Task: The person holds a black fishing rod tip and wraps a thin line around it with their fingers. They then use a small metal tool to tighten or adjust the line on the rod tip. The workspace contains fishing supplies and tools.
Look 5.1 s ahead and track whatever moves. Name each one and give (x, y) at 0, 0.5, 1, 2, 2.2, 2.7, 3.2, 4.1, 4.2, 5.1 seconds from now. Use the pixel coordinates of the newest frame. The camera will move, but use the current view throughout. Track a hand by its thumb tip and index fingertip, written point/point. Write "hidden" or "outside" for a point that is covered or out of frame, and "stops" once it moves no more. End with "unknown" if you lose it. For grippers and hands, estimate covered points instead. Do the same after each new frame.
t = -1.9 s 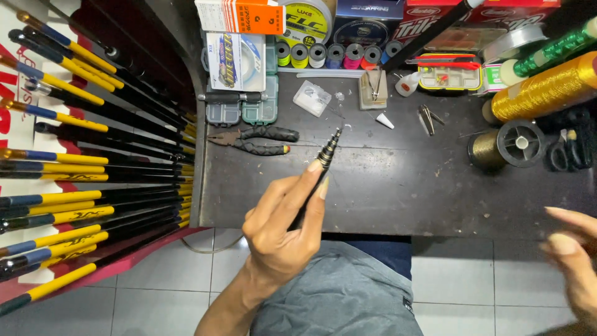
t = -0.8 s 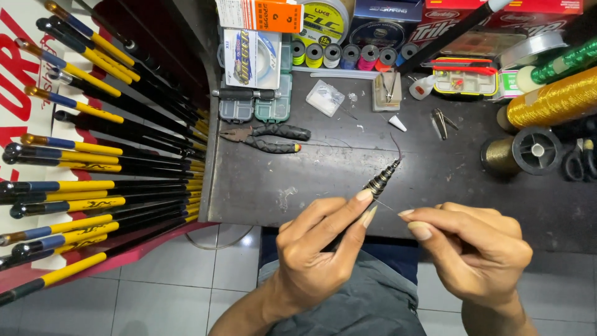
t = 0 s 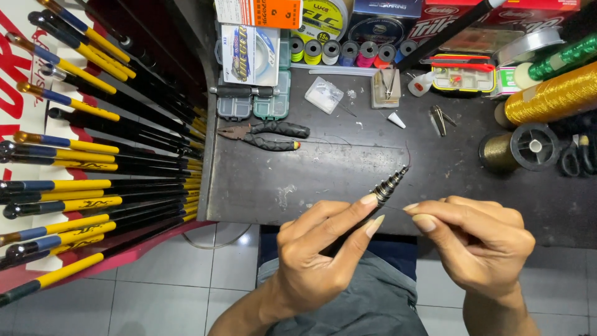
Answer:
black telescopic fishing rod: (379, 196) (371, 197) (368, 200) (381, 197) (374, 192) (374, 192) (383, 201) (394, 199) (395, 200) (375, 193)
thin gold wrapping line: (395, 207) (407, 204) (408, 205) (417, 204) (412, 201) (412, 202) (416, 204) (418, 205) (418, 205) hidden
left hand: (375, 221)/(370, 199) (367, 224)/(361, 195) (362, 223)/(356, 174) (372, 218)/(375, 208) (376, 215)/(372, 198) (373, 213)/(371, 199) (395, 236)/(384, 209) (393, 220)/(382, 194) (392, 218)/(385, 194) (369, 211)/(369, 197)
right hand: (417, 211)/(413, 208) (443, 213)/(445, 206) (441, 215)/(447, 209) (442, 214)/(448, 206) (442, 217)/(450, 210) (442, 220)/(450, 210) (441, 218)/(447, 210) (436, 216)/(442, 208) (435, 216)/(441, 208) (446, 214)/(443, 177)

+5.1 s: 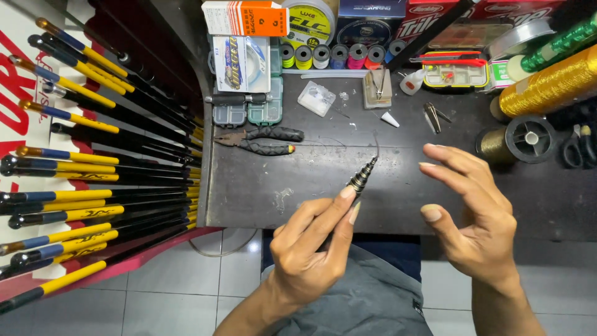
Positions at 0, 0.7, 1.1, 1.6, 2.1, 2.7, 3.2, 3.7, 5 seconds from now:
black telescopic fishing rod: (354, 189) (331, 187) (322, 179) (339, 184) (359, 179) (362, 184) (360, 195) (362, 202) (367, 201)
thin gold wrapping line: hidden hidden hidden hidden (378, 181) (400, 178) (403, 187) (406, 186) (416, 179)
left hand: (351, 207)/(348, 193) (330, 208)/(324, 191) (322, 199)/(315, 182) (336, 203)/(332, 188) (355, 194)/(356, 181) (360, 203)/(357, 186) (359, 219)/(351, 192) (355, 221)/(354, 179) (370, 223)/(361, 211)
right hand: (427, 207)/(425, 170) (384, 222)/(359, 178) (397, 225)/(389, 225) (391, 194)/(353, 171) (401, 181)/(395, 181) (406, 198)/(415, 161) (428, 207)/(435, 169) (433, 207)/(435, 165) (439, 208)/(443, 159)

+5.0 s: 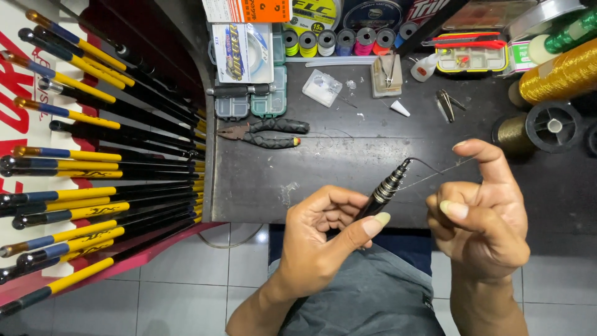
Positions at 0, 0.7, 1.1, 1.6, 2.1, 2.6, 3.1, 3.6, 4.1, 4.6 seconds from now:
black telescopic fishing rod: (378, 200) (391, 200) (382, 190) (386, 185) (379, 185) (388, 186) (383, 189) (374, 188) (360, 192) (363, 193)
metal nail clipper: (447, 105) (447, 105) (447, 105) (447, 105) (447, 105) (447, 105) (447, 105) (447, 105) (447, 105) (448, 142)
left hand: (381, 223)/(371, 210) (392, 222)/(389, 211) (393, 217)/(380, 198) (374, 197)/(392, 216) (390, 206)/(387, 183) (388, 203)/(396, 188) (413, 194)/(407, 196) (402, 189)/(398, 193) (388, 191)/(386, 197) (389, 193)/(386, 199)
right hand: (456, 207)/(461, 152) (448, 203)/(452, 152) (453, 200)/(459, 152) (451, 196)/(456, 154) (455, 196)/(460, 161) (449, 196)/(455, 163) (439, 192)/(445, 168) (431, 190)/(426, 177) (446, 117)/(465, 98) (450, 147)/(451, 133)

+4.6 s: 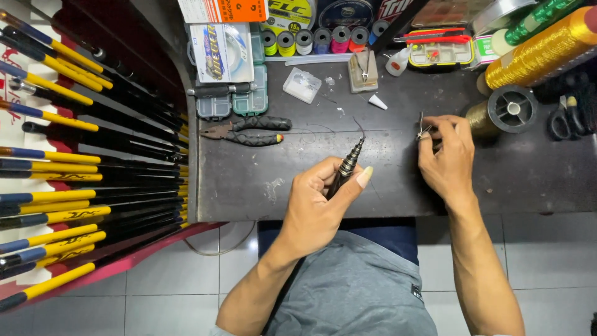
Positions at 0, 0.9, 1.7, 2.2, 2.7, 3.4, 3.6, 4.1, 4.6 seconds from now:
black telescopic fishing rod: (341, 176) (342, 171) (341, 168) (340, 168) (340, 169) (340, 168) (340, 168) (341, 167) (306, 163)
metal nail clipper: (423, 130) (401, 176) (377, 168) (375, 169) (372, 174) (371, 176) (371, 175) (372, 175) (431, 151)
left hand: (366, 174)/(364, 181) (363, 165)/(358, 177) (356, 165)/(356, 163) (357, 164)/(355, 162) (356, 165)/(356, 163) (355, 166)/(355, 166) (356, 167)/(357, 165) (357, 167)/(358, 165) (325, 153)/(320, 169)
right hand: (425, 135)/(424, 122) (411, 195)/(439, 155) (379, 192)/(411, 170) (376, 195)/(409, 174) (369, 199)/(406, 183) (370, 198)/(403, 182) (371, 196)/(403, 182) (374, 198)/(405, 184) (429, 154)/(445, 142)

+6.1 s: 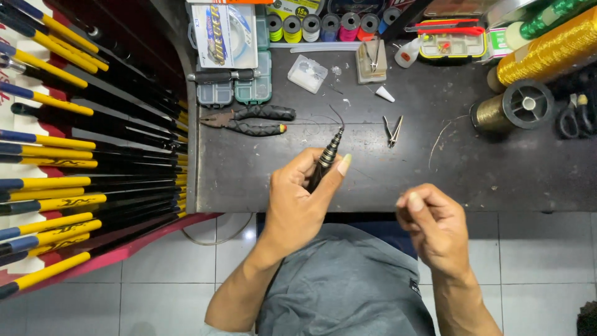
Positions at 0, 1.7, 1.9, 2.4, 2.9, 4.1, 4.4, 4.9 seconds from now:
black telescopic fishing rod: (322, 168) (228, 137) (279, 151) (347, 173) (344, 173) (346, 169) (341, 167) (348, 169)
thin gold wrapping line: hidden hidden hidden hidden (385, 175) (402, 175) (391, 179) (406, 176)
left hand: (343, 163)/(343, 167) (256, 124)/(254, 134) (306, 142)/(304, 152) (373, 173)/(370, 178) (380, 185)/(368, 177) (362, 192)/(333, 179) (354, 187)/(328, 178) (355, 191)/(339, 181)
right hand: (415, 196)/(398, 202) (515, 305)/(517, 320) (480, 272)/(479, 288) (414, 196)/(378, 162) (412, 183)/(408, 187) (456, 177)/(454, 179) (438, 191)/(437, 189) (467, 179)/(469, 177)

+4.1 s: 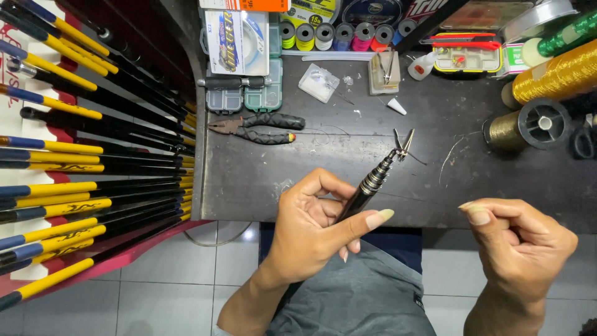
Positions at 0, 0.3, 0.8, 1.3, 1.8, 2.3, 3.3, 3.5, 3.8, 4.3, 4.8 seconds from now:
black telescopic fishing rod: (364, 193) (359, 192) (366, 194) (365, 193) (374, 199) (372, 195) (377, 197) (374, 200) (378, 196) (382, 201) (386, 204)
thin gold wrapping line: (420, 200) (408, 203) (424, 201) (428, 197) (432, 201) (429, 203) (425, 201) (424, 202) (423, 200) (421, 204) (418, 207)
left hand: (380, 219)/(349, 202) (372, 214)/(345, 202) (373, 218)/(356, 205) (380, 222)/(354, 202) (385, 227)/(368, 206) (385, 220)/(365, 200) (369, 217)/(381, 204) (383, 226)/(368, 215) (375, 217)/(379, 205) (374, 217)/(385, 216) (382, 223)/(385, 222)
right hand: (475, 203)/(471, 204) (454, 215)/(453, 213) (485, 205)/(487, 203) (496, 202)/(494, 199) (488, 205)/(486, 202) (487, 210)/(486, 207) (478, 206)/(475, 207) (476, 207)/(475, 208) (474, 204)/(473, 206) (462, 208)/(461, 209) (454, 208)/(452, 207)

